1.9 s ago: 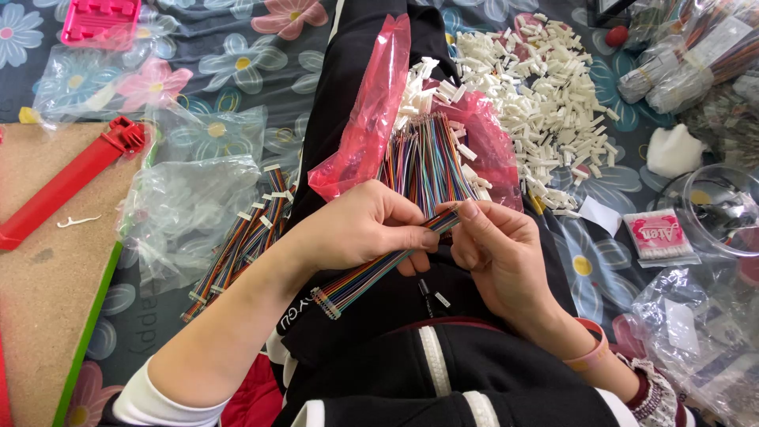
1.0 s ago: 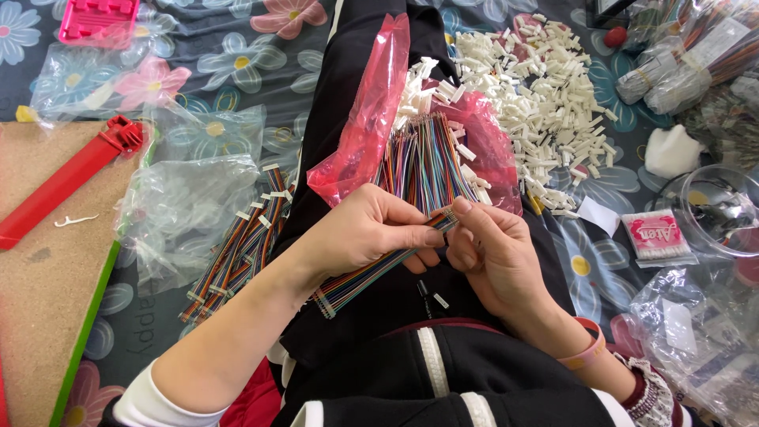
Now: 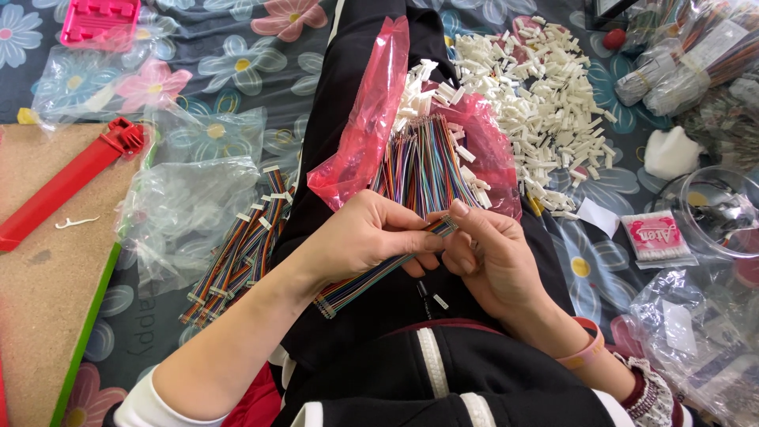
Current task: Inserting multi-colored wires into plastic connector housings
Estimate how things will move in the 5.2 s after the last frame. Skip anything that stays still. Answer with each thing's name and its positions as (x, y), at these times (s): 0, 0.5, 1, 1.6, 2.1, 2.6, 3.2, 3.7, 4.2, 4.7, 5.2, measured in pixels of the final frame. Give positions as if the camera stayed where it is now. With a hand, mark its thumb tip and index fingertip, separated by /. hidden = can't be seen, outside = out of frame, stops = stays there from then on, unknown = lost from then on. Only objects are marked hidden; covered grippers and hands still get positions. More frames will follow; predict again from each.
multi-colored ribbon wire: (383, 266) (381, 267) (383, 268) (373, 274) (375, 264) (359, 264) (345, 270) (340, 269) stops
white plastic connector housing: hidden hidden hidden (446, 224) (439, 226) (423, 240) (422, 250) (420, 253) (417, 254) stops
left hand: (442, 247)/(444, 243) (442, 252)/(441, 250) (445, 239)/(444, 242) (431, 259)/(429, 273) (426, 247)/(429, 257) (416, 253)/(416, 266) (405, 267)/(401, 280) (399, 269)/(394, 284) (398, 271)/(401, 274) (401, 274)/(404, 276) (392, 274)/(397, 279)
right hand: (461, 205)/(434, 207) (455, 207)/(435, 217) (457, 202)/(436, 216) (448, 229)/(432, 192) (443, 235)/(418, 202) (428, 255)/(420, 256) (430, 257)/(417, 238) (430, 259)/(413, 243) (424, 258)/(409, 240) (426, 255)/(415, 242) (422, 264)/(416, 250)

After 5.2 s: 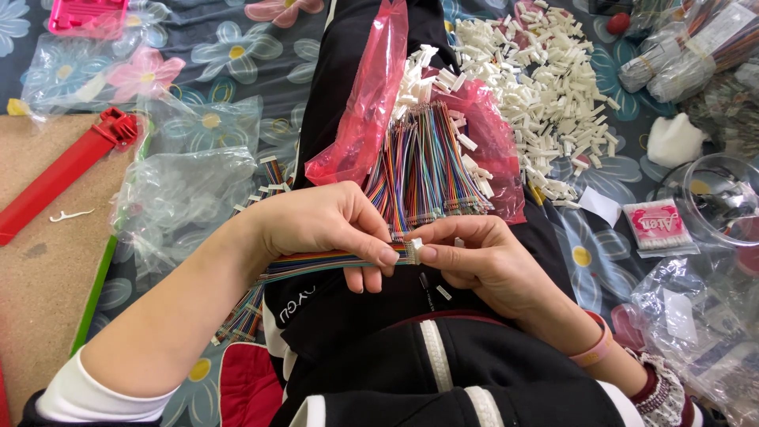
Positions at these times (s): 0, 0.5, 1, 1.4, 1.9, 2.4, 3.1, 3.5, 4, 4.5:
multi-colored ribbon wire: (332, 260) (331, 261) (332, 263) (332, 264) (334, 266) (341, 268) (347, 273) (364, 260) (337, 236) hidden
white plastic connector housing: (416, 250) (417, 251) (416, 250) (416, 249) (417, 249) (417, 243) (417, 246) (423, 243) (388, 212) hidden
left hand: (391, 265)/(397, 271) (391, 269)/(397, 272) (394, 267)/(400, 270) (395, 261)/(401, 265) (396, 262)/(404, 266) (402, 258)/(408, 266) (405, 255)/(410, 275) (412, 257)/(407, 271) (376, 228)/(383, 223) (380, 165)/(388, 163)
right hand: (422, 255)/(415, 240) (422, 252)/(410, 239) (422, 250)/(413, 238) (418, 249)/(413, 238) (418, 249)/(416, 241) (414, 245)/(415, 237) (416, 247)/(416, 240) (422, 242)/(421, 238) (453, 224)/(442, 218) (475, 226)/(493, 214)

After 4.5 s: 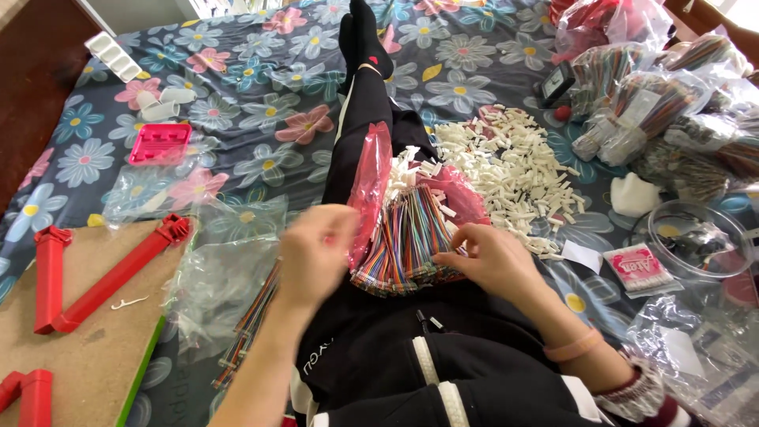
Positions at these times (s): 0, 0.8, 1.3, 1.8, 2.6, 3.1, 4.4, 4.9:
multi-colored ribbon wire: hidden (429, 208) (423, 199) (393, 183) (405, 179) (380, 185) (383, 259) (385, 264)
left hand: (354, 219)/(360, 217) (438, 228)/(439, 232) (431, 221)/(432, 231) (408, 213)/(423, 215) (407, 201)/(429, 205) (407, 205)/(412, 201) (416, 218)/(418, 221) (425, 225)/(421, 236)
right hand: (436, 259)/(452, 248) (441, 230)/(457, 220) (452, 204)/(450, 213) (417, 225)/(414, 234) (417, 226)/(415, 225) (410, 241)/(410, 244) (424, 195)/(409, 199) (423, 194)/(416, 198)

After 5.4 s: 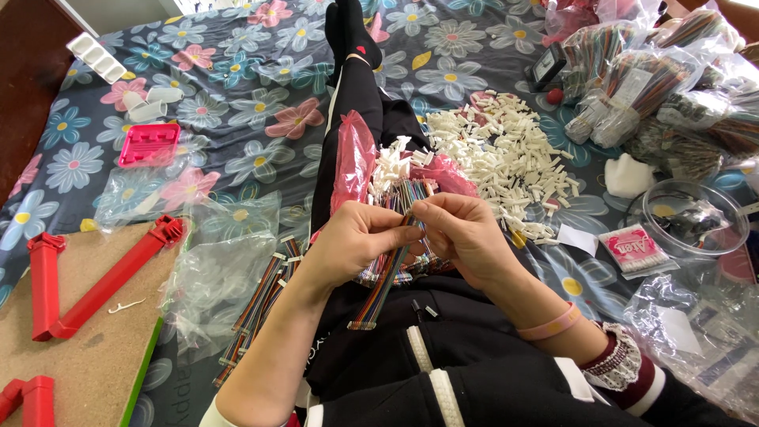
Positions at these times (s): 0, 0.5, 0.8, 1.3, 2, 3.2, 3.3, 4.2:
multi-colored ribbon wire: (385, 272) (387, 274) (387, 274) (385, 275) (386, 275) (363, 283) stops
left hand: (420, 234)/(422, 237) (424, 237)/(424, 240) (423, 240)/(424, 242) (420, 235)/(423, 235) (427, 239)/(429, 245) (410, 256)/(416, 253) (413, 267)/(420, 261) (410, 259)/(417, 254)
right hand: (418, 204)/(408, 206) (416, 205)/(407, 208) (416, 209)/(407, 213) (418, 203)/(410, 209) (408, 211)/(392, 215) (424, 241)/(407, 225) (422, 245)/(404, 225) (411, 244)/(395, 237)

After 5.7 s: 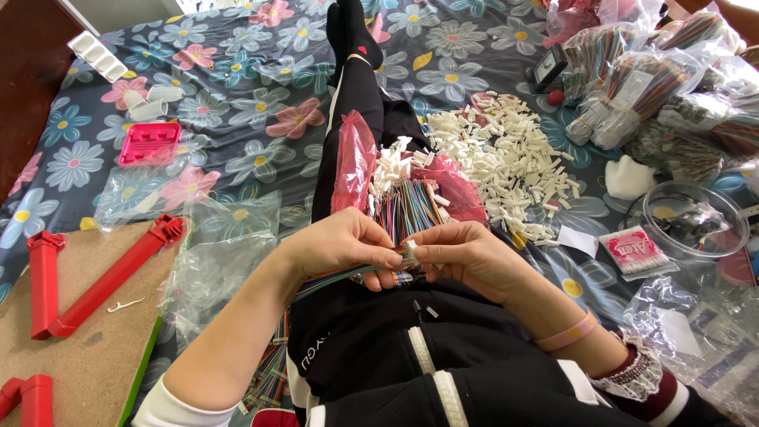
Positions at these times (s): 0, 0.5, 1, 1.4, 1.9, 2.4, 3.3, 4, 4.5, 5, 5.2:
right hand: (417, 254)/(409, 244) (415, 254)/(411, 249) (415, 256)/(412, 252) (414, 254)/(412, 248) (416, 256)/(413, 252) (417, 255)/(414, 250) (413, 254)/(410, 248) (408, 254)/(408, 248) (401, 257)/(402, 249) (406, 240)/(406, 235) (406, 244)/(405, 240)

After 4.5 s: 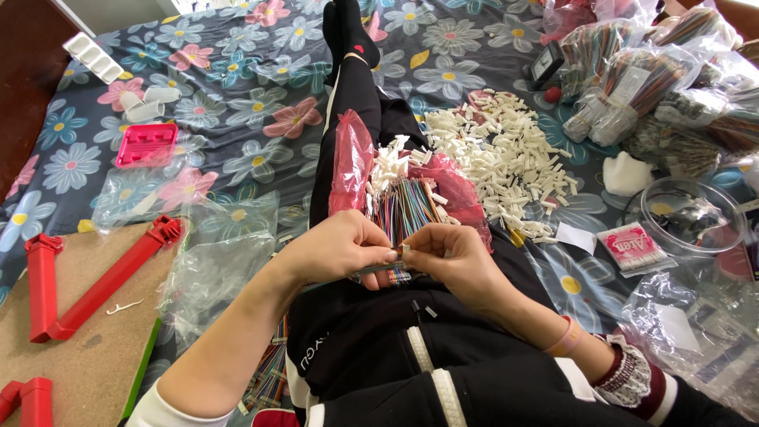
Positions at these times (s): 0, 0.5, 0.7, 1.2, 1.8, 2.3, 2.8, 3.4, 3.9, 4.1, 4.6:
multi-colored ribbon wire: hidden hidden hidden hidden (427, 216) (398, 195) (377, 210) (375, 258) (380, 273) (380, 273) (385, 277)
left hand: (391, 258)/(399, 271) (397, 259)/(390, 271) (397, 261)/(391, 273) (282, 216)/(277, 206) (391, 234)/(391, 229) (396, 240)/(411, 242) (382, 195)/(390, 184) (395, 200)/(404, 202) (420, 231)/(425, 230) (419, 231)/(420, 232) (429, 233)/(431, 236)
right hand: (399, 257)/(400, 248) (404, 240)/(404, 235) (404, 243)/(403, 239) (433, 230)/(435, 228) (431, 222)/(432, 244) (425, 254)/(432, 270) (403, 269)/(410, 284) (417, 227)/(404, 240) (421, 193)/(396, 202) (421, 197)/(407, 204) (416, 202)/(405, 209)

